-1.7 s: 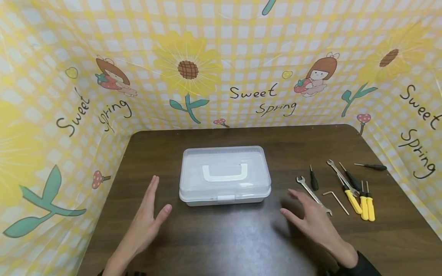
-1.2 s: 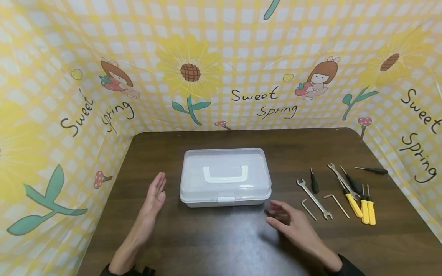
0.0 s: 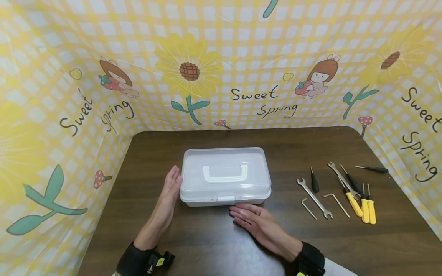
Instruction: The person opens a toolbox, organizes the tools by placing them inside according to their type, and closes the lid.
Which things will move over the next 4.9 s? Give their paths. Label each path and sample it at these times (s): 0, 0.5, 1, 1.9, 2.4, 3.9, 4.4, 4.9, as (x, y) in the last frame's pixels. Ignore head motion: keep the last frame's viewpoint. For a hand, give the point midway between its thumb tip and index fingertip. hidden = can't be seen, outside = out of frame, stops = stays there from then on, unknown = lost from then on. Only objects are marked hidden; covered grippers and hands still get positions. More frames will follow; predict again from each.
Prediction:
left hand: (173, 170) (177, 169) (181, 169) (182, 168) unknown
right hand: (231, 207) (225, 205) (221, 203) (220, 199) (220, 199) (223, 198) (221, 199) (222, 204)

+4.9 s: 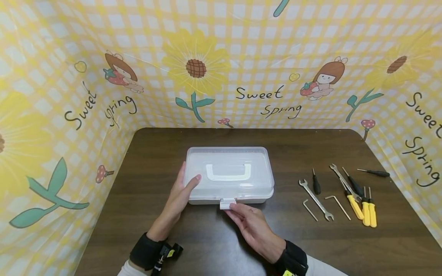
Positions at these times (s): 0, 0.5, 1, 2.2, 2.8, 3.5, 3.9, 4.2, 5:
right hand: (224, 202) (225, 205) (236, 212) (269, 176) (251, 177) (250, 179) (250, 175) (250, 166) (250, 150)

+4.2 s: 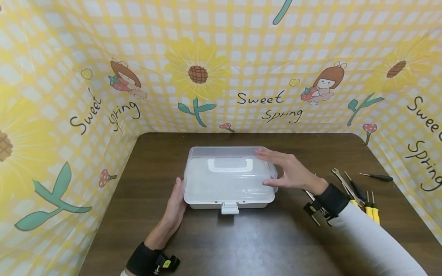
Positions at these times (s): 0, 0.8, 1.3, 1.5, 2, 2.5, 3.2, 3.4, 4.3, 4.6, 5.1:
white plastic toolbox with clear lid: (230, 179) (230, 177) (230, 177) (230, 177) (230, 176) (230, 172) stops
right hand: (252, 170) (251, 153) (251, 149) (252, 149) (252, 142) (260, 131) (250, 110) (253, 110) (251, 113) (250, 113) (251, 120)

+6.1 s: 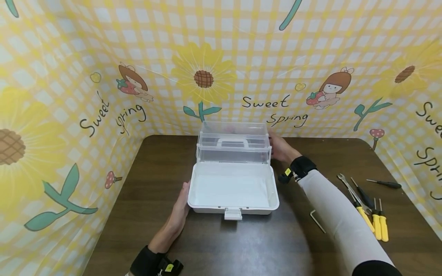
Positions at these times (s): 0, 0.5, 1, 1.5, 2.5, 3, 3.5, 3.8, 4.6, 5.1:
right hand: (256, 134) (257, 138) (257, 138) (261, 141) (282, 173) (294, 197) (298, 218) (301, 222) stops

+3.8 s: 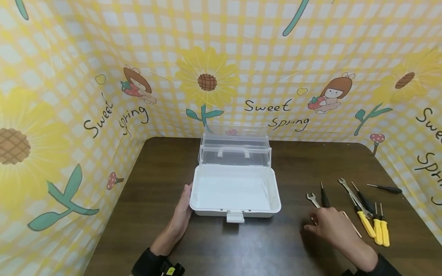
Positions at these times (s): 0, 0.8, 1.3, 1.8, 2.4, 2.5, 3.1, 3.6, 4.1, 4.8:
small silver hex key: hidden hidden hidden (318, 224) (313, 225) (311, 224) (303, 181) (280, 148) (261, 132) (250, 132)
right hand: (302, 226) (302, 229) (304, 227) (308, 228) (306, 226) (303, 225) (294, 184) (274, 150) (256, 134) (243, 133)

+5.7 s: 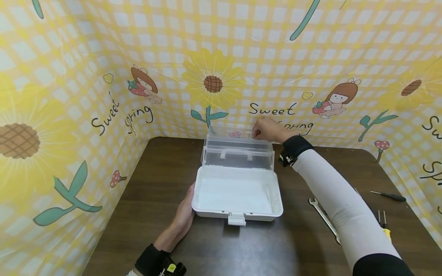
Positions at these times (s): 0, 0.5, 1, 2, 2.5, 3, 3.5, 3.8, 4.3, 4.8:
right hand: (247, 138) (248, 137) (251, 131) (280, 141) (294, 154) (306, 168) (312, 186) (316, 196) (314, 212) (314, 219)

